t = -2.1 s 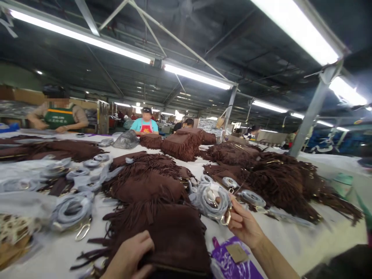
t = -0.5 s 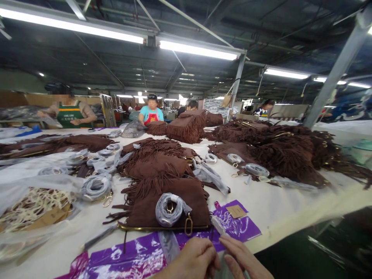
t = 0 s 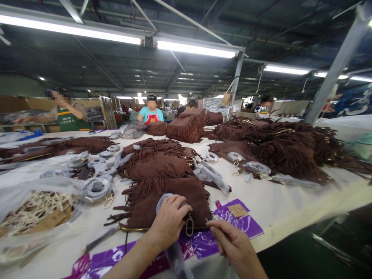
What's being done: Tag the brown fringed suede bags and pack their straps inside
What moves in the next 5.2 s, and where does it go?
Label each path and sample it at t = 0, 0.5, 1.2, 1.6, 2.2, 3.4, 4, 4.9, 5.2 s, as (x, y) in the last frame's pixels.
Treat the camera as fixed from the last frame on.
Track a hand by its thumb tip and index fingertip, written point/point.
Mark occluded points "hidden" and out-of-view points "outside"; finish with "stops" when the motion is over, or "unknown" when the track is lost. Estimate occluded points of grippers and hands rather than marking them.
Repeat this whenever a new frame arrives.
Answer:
brown fringed suede bag: (163, 203) (163, 203) (163, 203) (163, 203) (170, 203) stops
coiled plastic-wrapped strap with gold clasp: (169, 206) (169, 207) (170, 206) (170, 206) (273, 275) hidden hidden hidden hidden
left hand: (184, 220)/(193, 214) (185, 213)/(189, 212) (180, 214)/(188, 217) (183, 211)/(188, 214) (172, 226)/(177, 222) (187, 206)/(193, 207) (188, 204)/(192, 206) (188, 203)/(189, 206) (190, 201)/(192, 206)
right hand: (211, 228)/(206, 228) (202, 219)/(200, 226) (201, 219)/(201, 227) (194, 216)/(191, 213) (252, 229)/(250, 238) (206, 233)/(206, 240) (207, 230)/(208, 234) (207, 229)/(207, 236) (200, 218)/(201, 226)

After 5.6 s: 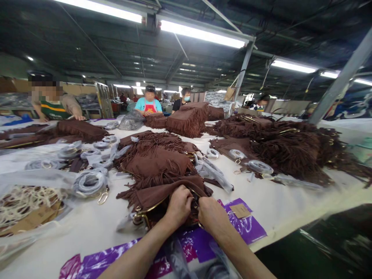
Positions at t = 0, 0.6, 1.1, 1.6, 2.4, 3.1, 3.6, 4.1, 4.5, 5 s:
brown fringed suede bag: (169, 201) (168, 201) (167, 200) (161, 201) (157, 205) stops
left hand: (189, 198)/(192, 203) (189, 200)/(197, 202) (189, 201)/(195, 202) (183, 180)/(186, 184) (186, 185)/(186, 190) (185, 179)/(183, 183) (186, 183)/(183, 182) (186, 185)/(183, 183) (186, 189)/(185, 187) (185, 194)/(187, 191)
right hand: (203, 207)/(200, 209) (200, 203)/(198, 205) (199, 202)/(196, 205) (195, 178)/(193, 181) (196, 157)/(190, 161) (190, 177)/(190, 181) (190, 183)/(189, 189) (189, 184)/(189, 191) (188, 186)/(189, 194) (190, 190)/(192, 199)

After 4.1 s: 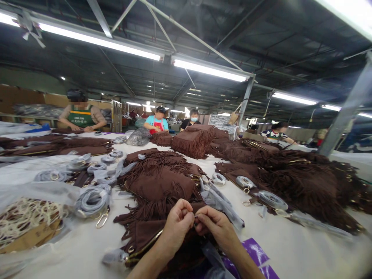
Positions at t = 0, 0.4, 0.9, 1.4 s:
left hand: (194, 215)/(191, 213) (194, 220)/(192, 217) (193, 225)/(194, 223) (193, 229)/(197, 228)
right hand: (197, 214)/(197, 223) (196, 216)/(196, 227) (198, 221)/(199, 233) (200, 225)/(201, 237)

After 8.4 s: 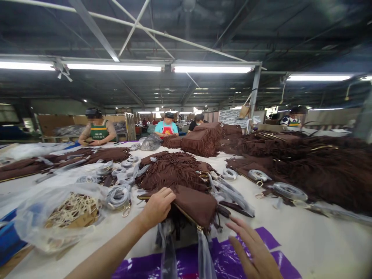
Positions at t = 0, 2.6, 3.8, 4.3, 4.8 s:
brown fringed suede bag: (191, 208) (180, 232) (180, 232) (179, 224) (179, 223)
brown card hang tag with white string: hidden (150, 259) hidden hidden outside
left hand: (167, 202)/(174, 205) (150, 251)/(147, 255) outside outside/(229, 275) (217, 241)/(216, 248)
right hand: (230, 240)/(224, 226) (165, 255)/(166, 233) unknown

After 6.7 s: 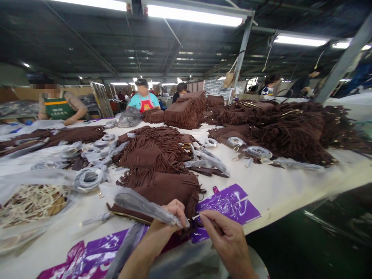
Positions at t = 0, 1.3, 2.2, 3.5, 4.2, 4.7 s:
brown fringed suede bag: (160, 198) (159, 207) (154, 202) stops
brown card hang tag with white string: (199, 216) (190, 247) (190, 239) (192, 230) (193, 224) (190, 235)
left hand: (190, 224)/(185, 231) (186, 255)/(186, 265) (177, 225)/(182, 233) (189, 227)/(183, 232) (182, 218)/(182, 220) (183, 233)/(193, 232)
right hand: (202, 218)/(198, 221) (194, 247)/(192, 259) (198, 238)/(193, 236) (195, 219)/(197, 230) (200, 226)/(201, 223) unknown

